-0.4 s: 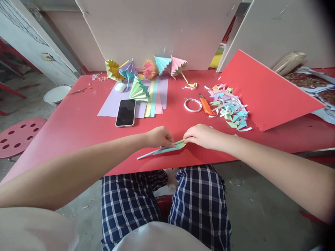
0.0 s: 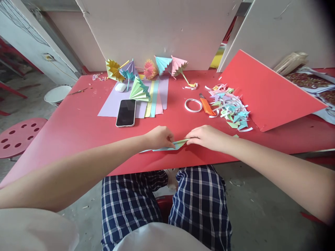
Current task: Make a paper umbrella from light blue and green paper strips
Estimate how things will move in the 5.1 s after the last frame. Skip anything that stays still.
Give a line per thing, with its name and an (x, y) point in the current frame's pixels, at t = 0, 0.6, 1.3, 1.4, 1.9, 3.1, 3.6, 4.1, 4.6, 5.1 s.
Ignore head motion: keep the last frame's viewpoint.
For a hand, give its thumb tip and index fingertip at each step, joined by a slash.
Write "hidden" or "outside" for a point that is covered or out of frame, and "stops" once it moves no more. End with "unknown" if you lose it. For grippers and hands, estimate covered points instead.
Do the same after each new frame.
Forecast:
light blue and green paper sheet: (173, 146) (171, 146) (172, 145) (173, 145) (176, 147) (168, 136) (178, 152) (178, 144) stops
left hand: (175, 148)/(171, 148) (173, 149)/(167, 148) (175, 147)/(169, 148) (174, 147)/(169, 147) (171, 153)/(172, 155) (168, 140)/(167, 133) (186, 171)/(182, 151) (179, 151)/(178, 149) (184, 148)/(179, 131) (183, 135)/(182, 126)
right hand: (189, 140)/(188, 144) (200, 132)/(197, 134) (184, 139)/(183, 143) (183, 140)/(183, 144) (184, 142)/(183, 144) (168, 127)/(165, 118) (183, 146)/(175, 139) (172, 128)/(173, 117) (179, 124)/(177, 113) (184, 126)/(178, 119)

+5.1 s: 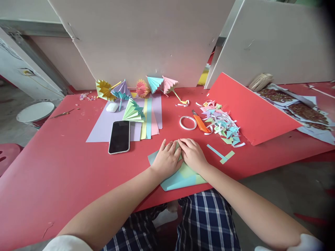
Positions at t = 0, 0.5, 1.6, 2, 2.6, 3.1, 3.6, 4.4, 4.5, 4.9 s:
light blue and green paper sheet: (181, 169) (181, 167) (181, 166) (181, 168) (180, 168) (181, 170) (181, 171) (181, 173) (182, 173) (183, 176)
left hand: (183, 158)/(181, 148) (181, 160)/(180, 150) (181, 160)/(180, 149) (181, 160)/(180, 149) (183, 156)/(179, 152) (184, 158)/(180, 152) (182, 159)/(182, 149) (179, 162)/(180, 154) (180, 162)/(180, 155) (184, 170)/(181, 156)
right hand: (183, 148)/(176, 140) (183, 147)/(177, 139) (182, 145)/(179, 138) (183, 147)/(179, 140) (184, 147)/(180, 138) (184, 150)/(180, 141) (186, 152)/(180, 145) (184, 159)/(177, 148) (184, 159)/(177, 149) (187, 163)/(179, 152)

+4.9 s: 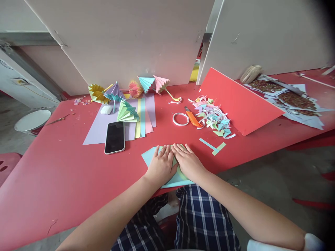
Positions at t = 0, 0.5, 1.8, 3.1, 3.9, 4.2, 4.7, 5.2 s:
light blue and green paper sheet: (176, 169) (172, 170) (172, 173) (174, 176) (177, 176) (176, 168) (173, 157) (174, 154)
left hand: (177, 163)/(174, 151) (167, 160)/(171, 148) (167, 170)/(168, 153) (178, 186)/(170, 165) (182, 189)/(170, 167) (181, 177)/(169, 159) (182, 159)/(167, 142) (171, 155)/(171, 148)
right hand: (180, 157)/(172, 147) (173, 156)/(169, 143) (169, 159)/(167, 146) (178, 184)/(171, 165) (179, 162)/(176, 160) (179, 154)/(177, 156) (176, 149)/(173, 148) (172, 143)/(172, 145)

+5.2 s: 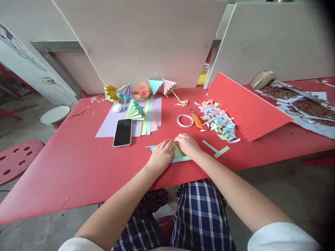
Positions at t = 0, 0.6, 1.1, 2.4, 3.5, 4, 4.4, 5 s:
left hand: (173, 152)/(174, 146) (172, 154)/(172, 148) (178, 160)/(176, 158) (178, 159)/(181, 147) (180, 159)/(182, 150) (177, 142)/(177, 135) stops
right hand: (175, 141)/(175, 144) (176, 145)/(169, 138) (175, 145)/(171, 136) (179, 139)/(174, 132) (180, 138)/(178, 132) (181, 139)/(178, 133) (181, 137)/(177, 130) (182, 140)/(178, 134)

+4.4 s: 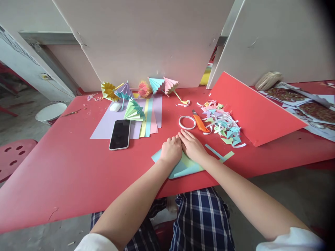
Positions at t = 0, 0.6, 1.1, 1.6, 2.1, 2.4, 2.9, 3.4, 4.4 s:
light blue and green paper sheet: (183, 160) (183, 161) (183, 162) (184, 164) (185, 165) (186, 166) (186, 167) (186, 166) (186, 170)
left hand: (179, 145)/(178, 137) (179, 147)/(177, 137) (178, 147)/(178, 143) (179, 149)/(177, 140) (185, 155)/(181, 143) (186, 159)/(181, 146) (186, 163)/(184, 149) (184, 156)/(177, 141) (190, 172)/(182, 152)
right hand: (182, 141)/(179, 133) (183, 144)/(180, 137) (183, 146)/(177, 137) (188, 149)/(178, 140) (187, 151)/(179, 144) (187, 152)/(179, 145) (186, 152)/(177, 143) (183, 153)/(177, 143) (187, 157)/(177, 147)

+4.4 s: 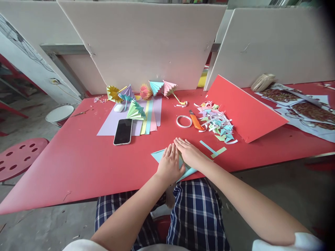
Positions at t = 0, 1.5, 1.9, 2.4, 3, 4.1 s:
light blue and green paper sheet: (181, 162) (182, 164) (183, 167) (184, 170) (180, 156) (179, 157)
left hand: (184, 164)/(178, 147) (178, 158)/(175, 145) (180, 166)/(178, 152) (186, 177)/(182, 159) (178, 162)/(176, 149) (175, 157)/(176, 146)
right hand: (182, 151)/(174, 142) (180, 155)/(176, 146) (183, 160)/(178, 152) (186, 165)/(180, 157) (179, 145)/(177, 147) (176, 149)/(172, 138)

